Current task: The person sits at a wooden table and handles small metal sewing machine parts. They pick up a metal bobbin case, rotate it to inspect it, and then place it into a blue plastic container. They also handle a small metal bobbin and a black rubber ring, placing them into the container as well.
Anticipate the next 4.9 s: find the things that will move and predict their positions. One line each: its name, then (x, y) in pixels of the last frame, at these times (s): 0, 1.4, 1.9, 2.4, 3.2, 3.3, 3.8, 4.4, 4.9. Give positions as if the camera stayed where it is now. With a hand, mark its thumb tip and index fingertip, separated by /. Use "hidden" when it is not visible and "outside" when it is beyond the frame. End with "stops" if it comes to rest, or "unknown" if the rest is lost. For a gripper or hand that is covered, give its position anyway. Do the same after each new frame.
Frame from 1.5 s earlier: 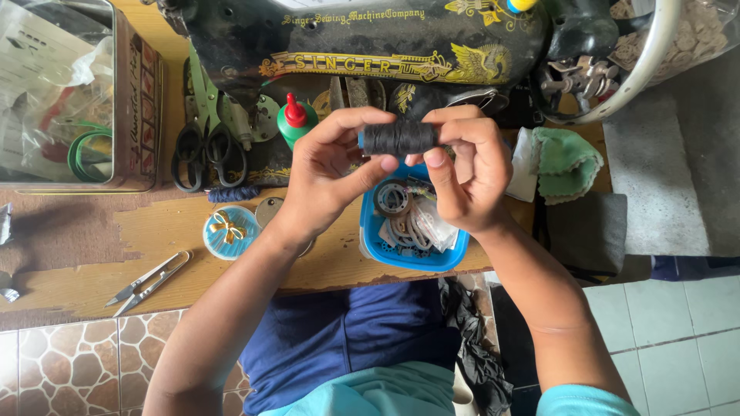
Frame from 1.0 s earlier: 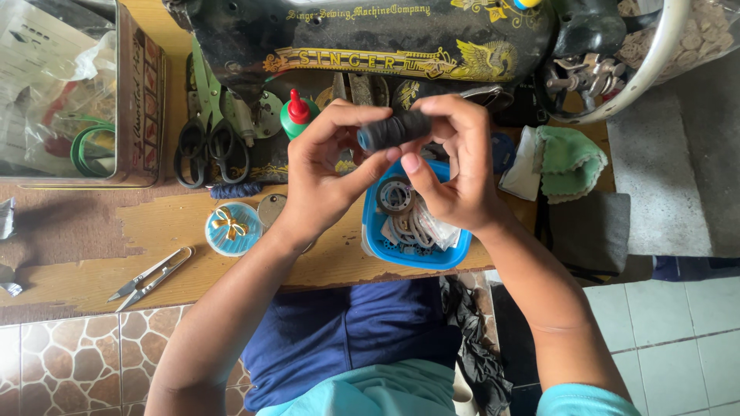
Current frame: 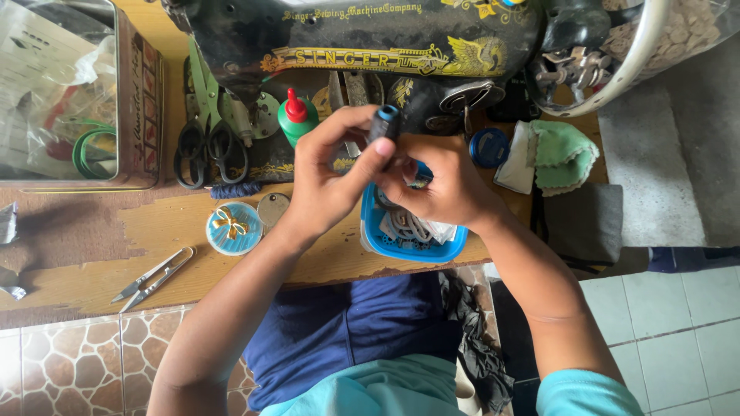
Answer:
black thread spool with blue core: (384, 131) (417, 181) (424, 176) (424, 173) (419, 168) (420, 165) (419, 157) (407, 151) (405, 133)
left hand: (389, 145)/(383, 116) (431, 194)/(428, 165) (429, 192)/(428, 166) (430, 191)/(427, 164) (427, 184)/(424, 161) (429, 180)/(426, 156) (428, 171)/(421, 143) (420, 164)/(409, 132) (408, 159)/(389, 111)
right hand: (377, 176)/(387, 164) (498, 96)/(532, 62) (490, 52)/(501, 33) (490, 47)/(499, 30) (492, 43)/(499, 30) (491, 44)/(498, 31) (503, 56)/(505, 43) (484, 163)/(478, 144) (427, 154)/(427, 117)

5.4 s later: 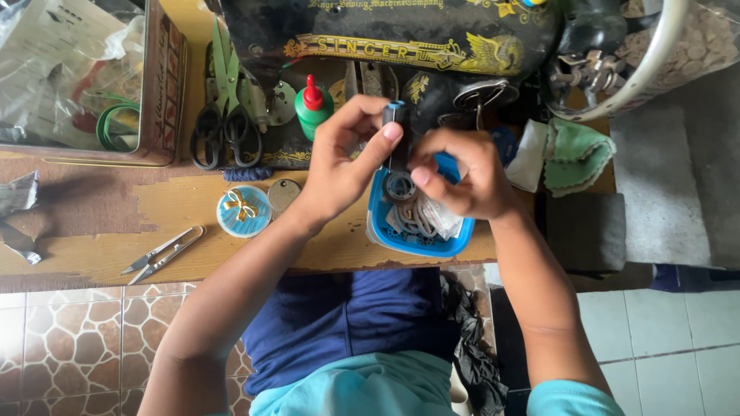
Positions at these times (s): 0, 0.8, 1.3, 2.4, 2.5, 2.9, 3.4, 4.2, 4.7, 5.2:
black thread spool with blue core: (395, 132) (420, 131) (397, 111) (409, 127) (412, 129) (467, 173) (433, 211) (415, 222) stops
left hand: (397, 132)/(397, 117) (416, 144)/(414, 127) (395, 133)/(395, 112) (416, 153)/(405, 116) (419, 159)/(413, 123) (437, 193)/(439, 152) (395, 223)/(395, 200) (387, 254)/(387, 229) (207, 259)/(175, 240) (189, 265)/(170, 254)
right hand: (417, 173)/(418, 159) (422, 155)/(440, 125) (433, 159)/(436, 143) (436, 146)/(452, 136) (438, 155)/(455, 134) (481, 197)/(498, 174) (442, 234)/(459, 221) (431, 237)/(442, 233) (308, 291)/(302, 281) (288, 243)/(281, 198)

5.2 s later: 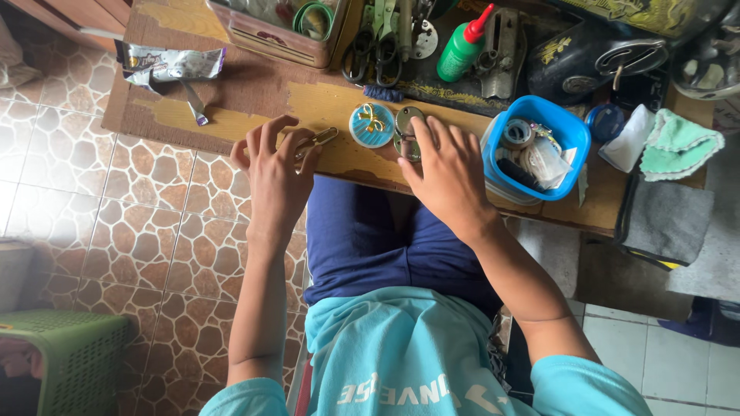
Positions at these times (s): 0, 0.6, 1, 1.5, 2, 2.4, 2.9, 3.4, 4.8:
round metal disc with hub and hole: (409, 120) (402, 129) (442, 135) (496, 105) (501, 92) (497, 90) (482, 98) (484, 104) (481, 105)
left hand: (319, 152)/(309, 137) (334, 145)/(321, 125) (431, 169)/(424, 112) (496, 119)/(490, 100) (496, 99)/(499, 71) (493, 108)/(488, 65) (485, 88)/(471, 100) (490, 101)/(477, 106) (481, 97)/(466, 111)
right hand: (403, 161)/(417, 118) (395, 145)/(401, 105) (464, 146)/(446, 123) (513, 114)/(499, 98) (526, 92)/(529, 67) (515, 97)/(521, 74) (503, 110)/(512, 69) (509, 95)/(506, 101) (495, 108)/(505, 114)

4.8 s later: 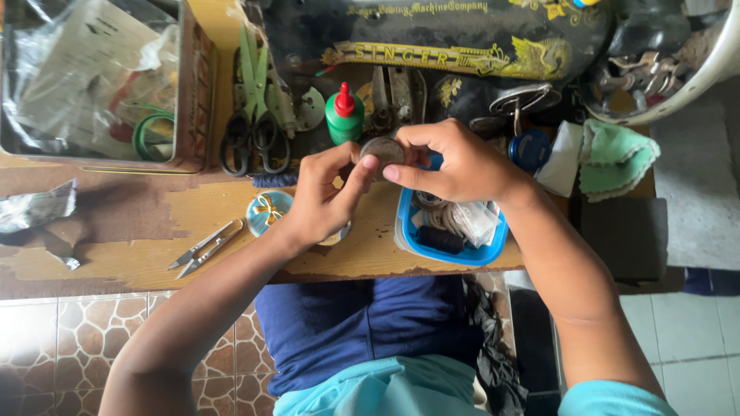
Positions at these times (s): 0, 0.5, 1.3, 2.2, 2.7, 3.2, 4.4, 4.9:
left hand: (373, 160)/(363, 176) (378, 163)/(365, 161) (375, 160)/(364, 163) (391, 178)/(394, 161) (381, 168)/(375, 156) (383, 167)/(376, 153) (384, 173)/(384, 145) (384, 173)/(384, 134)
right hand: (389, 177)/(406, 173) (387, 160)/(389, 162) (393, 167)/(395, 166) (402, 163)/(402, 169) (396, 170)/(398, 165) (392, 161)/(380, 141) (402, 163)/(386, 133) (403, 160)/(391, 112)

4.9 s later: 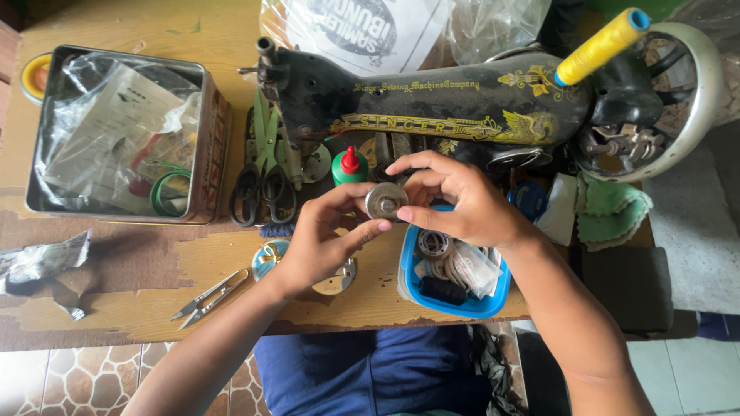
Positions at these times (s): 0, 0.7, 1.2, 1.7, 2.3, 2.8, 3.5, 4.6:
round metal disc with hub and hole: (386, 202) (384, 205) (383, 216) (385, 213) (383, 217) (383, 221) (382, 219) (378, 211)
left hand: (387, 228)/(385, 192) (384, 224)/(381, 203) (381, 230)/(373, 210) (375, 240)/(378, 216) (392, 242)/(375, 196) (392, 244)/(377, 197) (374, 220)/(366, 228) (379, 230)/(389, 219)
right hand: (404, 217)/(392, 173) (401, 220)/(409, 207) (398, 216)/(393, 204) (402, 225)/(385, 195) (394, 214)/(385, 184) (392, 215)/(392, 204) (392, 212)/(396, 212) (385, 234)/(381, 188)

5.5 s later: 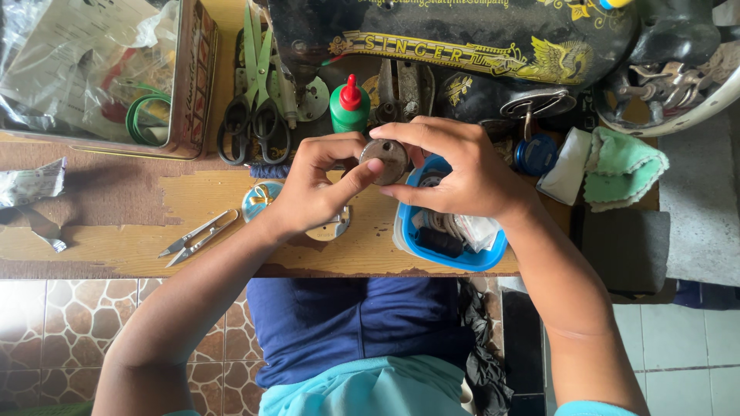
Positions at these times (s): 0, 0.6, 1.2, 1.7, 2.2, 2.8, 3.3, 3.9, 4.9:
round metal disc with hub and hole: (383, 161) (398, 145) (398, 153) (395, 155) (383, 150) (382, 149) (376, 150) (378, 151) (383, 155)
left hand: (379, 166)/(371, 177) (379, 160)/(379, 151) (386, 162)/(386, 176) (369, 136)/(391, 161) (385, 183)/(391, 149) (381, 174)/(387, 137) (368, 168)/(383, 139) (369, 170)/(389, 144) (374, 176)/(388, 137)
right hand: (384, 188)/(375, 130) (394, 169)/(405, 112) (384, 173)/(401, 121) (381, 179)/(395, 126) (379, 178)/(389, 121) (389, 166)/(397, 133) (402, 163)/(397, 138) (394, 179)/(379, 131) (398, 169)/(390, 140)

